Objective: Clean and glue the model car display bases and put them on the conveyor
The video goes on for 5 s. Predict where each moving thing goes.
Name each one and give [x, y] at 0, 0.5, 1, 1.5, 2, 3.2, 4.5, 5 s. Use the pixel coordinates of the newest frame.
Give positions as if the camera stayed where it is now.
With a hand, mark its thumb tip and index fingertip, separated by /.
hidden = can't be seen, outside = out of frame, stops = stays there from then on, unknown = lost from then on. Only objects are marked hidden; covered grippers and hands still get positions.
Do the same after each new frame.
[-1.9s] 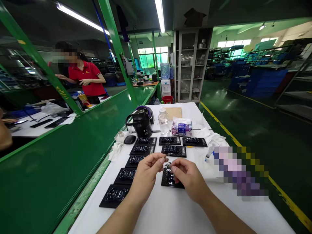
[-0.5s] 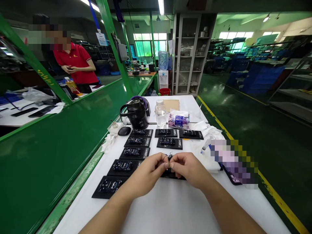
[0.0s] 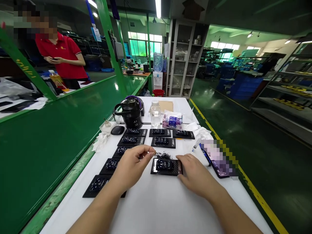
black display base with model car: [167, 166] [170, 196] [163, 210] [164, 209] [159, 209] [158, 210] outside hidden
tiny black model part: [156, 153] [146, 213] hidden hidden hidden hidden hidden hidden
left hand: [154, 152]/[154, 155] [138, 216]/[143, 214] [154, 210]/[160, 210] [154, 205]/[160, 207] [153, 202]/[154, 191] [154, 204]/[156, 178] [9, 230]/[4, 192] outside
right hand: [181, 174]/[174, 159] [182, 218]/[179, 194] [172, 231]/[167, 208] [170, 231]/[162, 207] [170, 230]/[160, 208] [170, 228]/[159, 210] unknown

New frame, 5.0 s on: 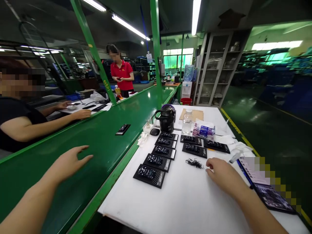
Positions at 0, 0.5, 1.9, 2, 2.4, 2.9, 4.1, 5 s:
black display base with model car: [195, 150] [196, 148] [192, 193] [192, 193] [192, 193] [193, 192] [198, 195] [198, 195]
tiny black model part: hidden hidden hidden hidden [204, 163] [194, 153] [205, 161] [203, 169]
left hand: [96, 154]/[90, 150] [193, 155]/[201, 143] [198, 158]/[199, 154] [198, 160]/[199, 157] [202, 167]/[206, 163] [193, 152]/[192, 154] [203, 161]/[207, 163] [200, 168]/[202, 171]
right hand: [210, 169]/[209, 172] [206, 167]/[204, 169] [208, 166]/[205, 167] [209, 169]/[207, 171] [206, 169]/[208, 173] [202, 190]/[205, 189] [208, 162]/[205, 166] [203, 169]/[206, 174]

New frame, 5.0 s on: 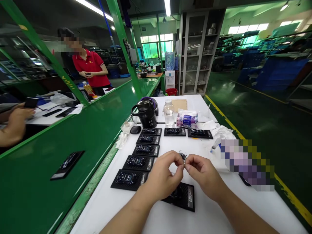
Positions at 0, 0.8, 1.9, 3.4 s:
black display base with model car: [179, 195] [179, 195] [178, 205] [176, 201]
left hand: [181, 166]/[183, 168] [183, 168]/[184, 170] [171, 202]/[177, 203] [171, 196]/[169, 182]
right hand: [185, 166]/[188, 170] [187, 168]/[187, 173] [190, 224]/[180, 200] [188, 226]/[177, 203]

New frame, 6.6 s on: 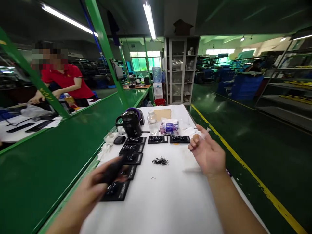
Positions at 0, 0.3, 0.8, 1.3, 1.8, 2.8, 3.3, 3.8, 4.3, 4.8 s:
black display base with model car: hidden [164, 167] [158, 163] [161, 165] [162, 165] [119, 199] [98, 216] stops
black display base with model car: [158, 139] [158, 139] [158, 139] [158, 139] [158, 139] [158, 139] [158, 139] [158, 138] [156, 196] [156, 190]
glue syringe with blue tip: [199, 138] [199, 145] [195, 150] [193, 151] [192, 150] [186, 149] [186, 145] [183, 140] [185, 143] [183, 140]
right hand: [207, 133]/[198, 130] [211, 134]/[197, 157] [200, 139]/[193, 162] [197, 139]/[192, 162] [194, 139]/[191, 161] [182, 139]/[183, 143] [184, 140]/[184, 141] [184, 144]/[185, 136] [188, 140]/[191, 135] [184, 144]/[187, 136]

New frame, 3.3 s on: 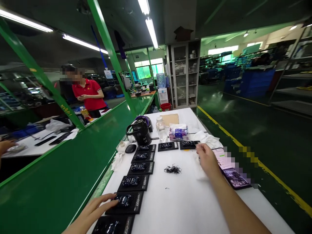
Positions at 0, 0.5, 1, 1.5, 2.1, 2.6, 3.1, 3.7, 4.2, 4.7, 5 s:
black display base with model car: [168, 146] [169, 145] [172, 207] [172, 201] [171, 209] outside [178, 232] [182, 231] stops
black display base with model car: [190, 145] [190, 145] [190, 145] [188, 143] [156, 184] [177, 204] [179, 201] stops
right hand: [196, 146]/[197, 146] [196, 150]/[197, 141] [201, 146]/[203, 140] [196, 150]/[199, 141] outside/[177, 200] outside/[188, 228] outside/[186, 212] unknown

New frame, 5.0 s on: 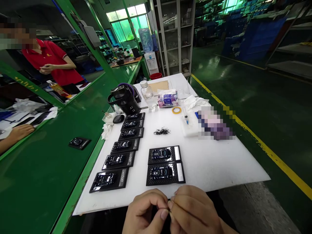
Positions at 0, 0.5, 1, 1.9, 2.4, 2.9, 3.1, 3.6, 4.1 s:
black display base with model car: [165, 174] [165, 174] [165, 174] [166, 178] [163, 181] stops
tiny black model part: [169, 207] [169, 199] [169, 208] hidden hidden hidden hidden hidden hidden
left hand: [166, 205]/[166, 213] [162, 200]/[168, 203] [167, 206]/[169, 213] [155, 179]/[161, 179] [158, 182]/[162, 181] [156, 178]/[152, 170] [156, 177]/[152, 168] [157, 176]/[152, 165] [157, 176]/[152, 163]
right hand: [177, 213]/[168, 210] [173, 202]/[173, 207] [177, 208]/[176, 219] [178, 188]/[171, 170] [173, 195]/[163, 181] stops

